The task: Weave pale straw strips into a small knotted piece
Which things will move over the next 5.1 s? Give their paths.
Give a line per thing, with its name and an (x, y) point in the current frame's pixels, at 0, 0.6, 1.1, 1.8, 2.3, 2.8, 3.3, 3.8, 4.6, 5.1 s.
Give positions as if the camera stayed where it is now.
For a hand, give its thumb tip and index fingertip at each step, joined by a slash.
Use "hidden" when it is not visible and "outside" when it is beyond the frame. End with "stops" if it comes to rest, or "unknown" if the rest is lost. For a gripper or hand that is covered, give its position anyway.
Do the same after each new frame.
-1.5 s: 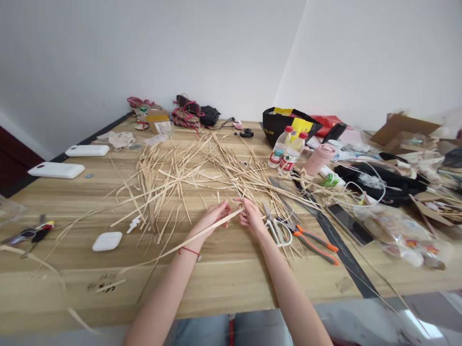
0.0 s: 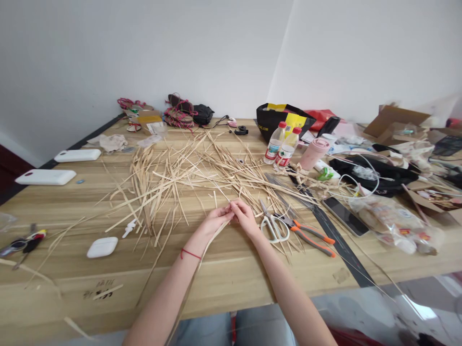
small woven straw piece with long loose ends: (232, 211) (233, 210) (233, 210) (231, 211) (230, 211) (230, 210) (229, 208) (224, 206) (226, 209) (227, 208)
left hand: (237, 215)/(238, 212) (234, 214)/(233, 213) (233, 214)/(234, 212) (235, 215)/(231, 214) (234, 215)/(233, 215) (230, 210)/(230, 208) (230, 210)/(228, 208) (223, 203)/(220, 203) (222, 203)/(225, 198) (224, 204)/(226, 196)
right hand: (233, 205)/(228, 211) (234, 204)/(229, 206) (233, 205)/(228, 207) (232, 206)/(227, 208) (231, 207)/(226, 208) (232, 205)/(226, 206) (233, 204)/(229, 211) (225, 211)/(221, 215) (228, 211)/(224, 216) (230, 209)/(224, 214)

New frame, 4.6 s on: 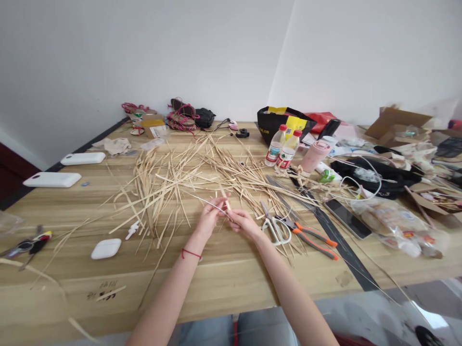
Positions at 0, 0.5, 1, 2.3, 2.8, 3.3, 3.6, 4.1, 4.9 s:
small woven straw piece with long loose ends: (228, 210) (229, 210) (227, 213) (233, 202) (236, 204) (233, 206) (230, 208) (231, 206) (225, 211)
left hand: (224, 205)/(227, 199) (226, 206)/(227, 198) (225, 208)/(228, 207) (228, 207)/(227, 210) (230, 209)/(235, 206) (228, 207)/(228, 207) (228, 209)/(225, 211) (230, 208)/(228, 205) (216, 198)/(221, 201)
right hand: (230, 213)/(225, 218) (231, 211)/(226, 215) (232, 212)/(223, 214) (237, 207)/(232, 198) (234, 211)/(230, 200) (236, 212)/(228, 204) (235, 212)/(229, 206) (236, 208)/(235, 207) (233, 207)/(231, 208)

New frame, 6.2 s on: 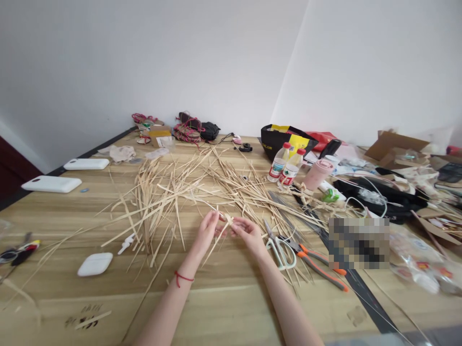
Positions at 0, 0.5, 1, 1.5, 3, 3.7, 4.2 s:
small woven straw piece with long loose ends: (229, 221) (241, 210) (232, 220) (228, 219) stops
left hand: (221, 214)/(223, 217) (215, 216)/(217, 217) (234, 226)/(231, 222) stops
right hand: (234, 228)/(232, 221) (243, 222)/(242, 214) (236, 226)/(234, 218) (235, 228)/(234, 218) (233, 231)/(233, 227) stops

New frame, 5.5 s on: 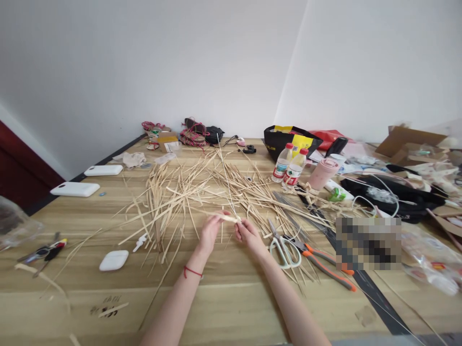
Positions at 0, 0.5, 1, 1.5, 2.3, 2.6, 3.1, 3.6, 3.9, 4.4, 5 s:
small woven straw piece with long loose ends: (232, 219) (230, 223) (232, 224) (233, 224) (233, 226) (232, 227) (236, 225) (232, 224) (233, 226) (237, 228) (237, 228)
left hand: (220, 218)/(225, 218) (233, 221)/(233, 221) (232, 220)/(234, 219) (232, 220)/(234, 221) (227, 218)/(228, 218) (227, 217)/(227, 217) (232, 221)/(233, 221) (228, 218)/(229, 219) (230, 219)/(230, 220) (234, 223)/(237, 218) (236, 224)/(237, 216)
right hand: (240, 224)/(236, 226) (236, 227)/(233, 230) (235, 227)/(232, 230) (235, 228)/(236, 232) (233, 232)/(236, 236) (233, 233)/(234, 236) (238, 229)/(238, 231) (238, 227)/(233, 229) (235, 232)/(237, 230) (239, 227)/(239, 228) (238, 229)/(237, 228)

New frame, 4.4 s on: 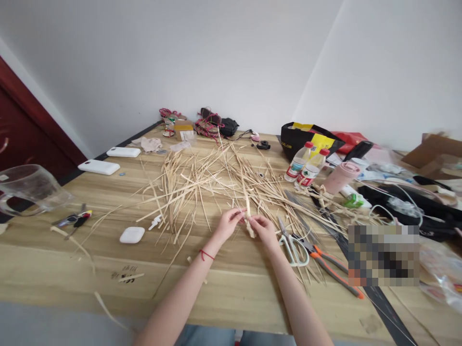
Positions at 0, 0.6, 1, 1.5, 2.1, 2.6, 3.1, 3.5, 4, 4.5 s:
small woven straw piece with long loose ends: (248, 220) (248, 221) (247, 220) (247, 221) (245, 218) (244, 216) (243, 217) (245, 227) (253, 240) (250, 244)
left hand: (245, 215)/(248, 211) (247, 217)/(248, 209) (245, 215)/(244, 207) (244, 215)/(239, 212) (244, 213)/(238, 212) (242, 214)/(237, 212) (245, 216)/(238, 214) (246, 219)/(246, 215) (255, 235)/(256, 232) (253, 235)/(256, 232)
right hand: (249, 220)/(249, 221) (249, 222)/(247, 220) (249, 223)/(245, 220) (248, 223)/(245, 220) (247, 222)/(246, 220) (245, 222)/(243, 220) (245, 220)/(244, 219) (247, 220)/(246, 221) (259, 215)/(255, 212) (260, 216)/(258, 214)

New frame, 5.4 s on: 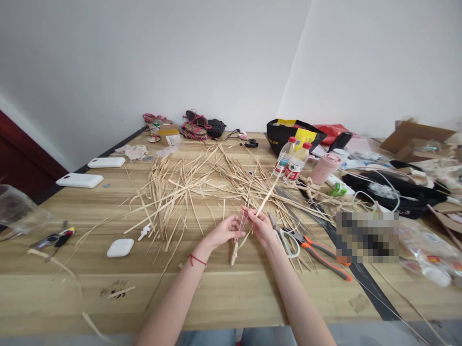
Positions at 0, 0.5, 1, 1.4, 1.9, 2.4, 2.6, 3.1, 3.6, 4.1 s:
small woven straw piece with long loose ends: (238, 242) (234, 237) (235, 234) (234, 233) (226, 231) stops
left hand: (247, 235)/(245, 226) (244, 227)/(242, 224) (244, 224)/(242, 223) (241, 223)/(240, 224) (232, 224)/(230, 225) stops
right hand: (250, 214)/(250, 214) (252, 212)/(253, 212) (253, 211)/(253, 212) (251, 212)/(255, 210) (282, 205)/(284, 204) stops

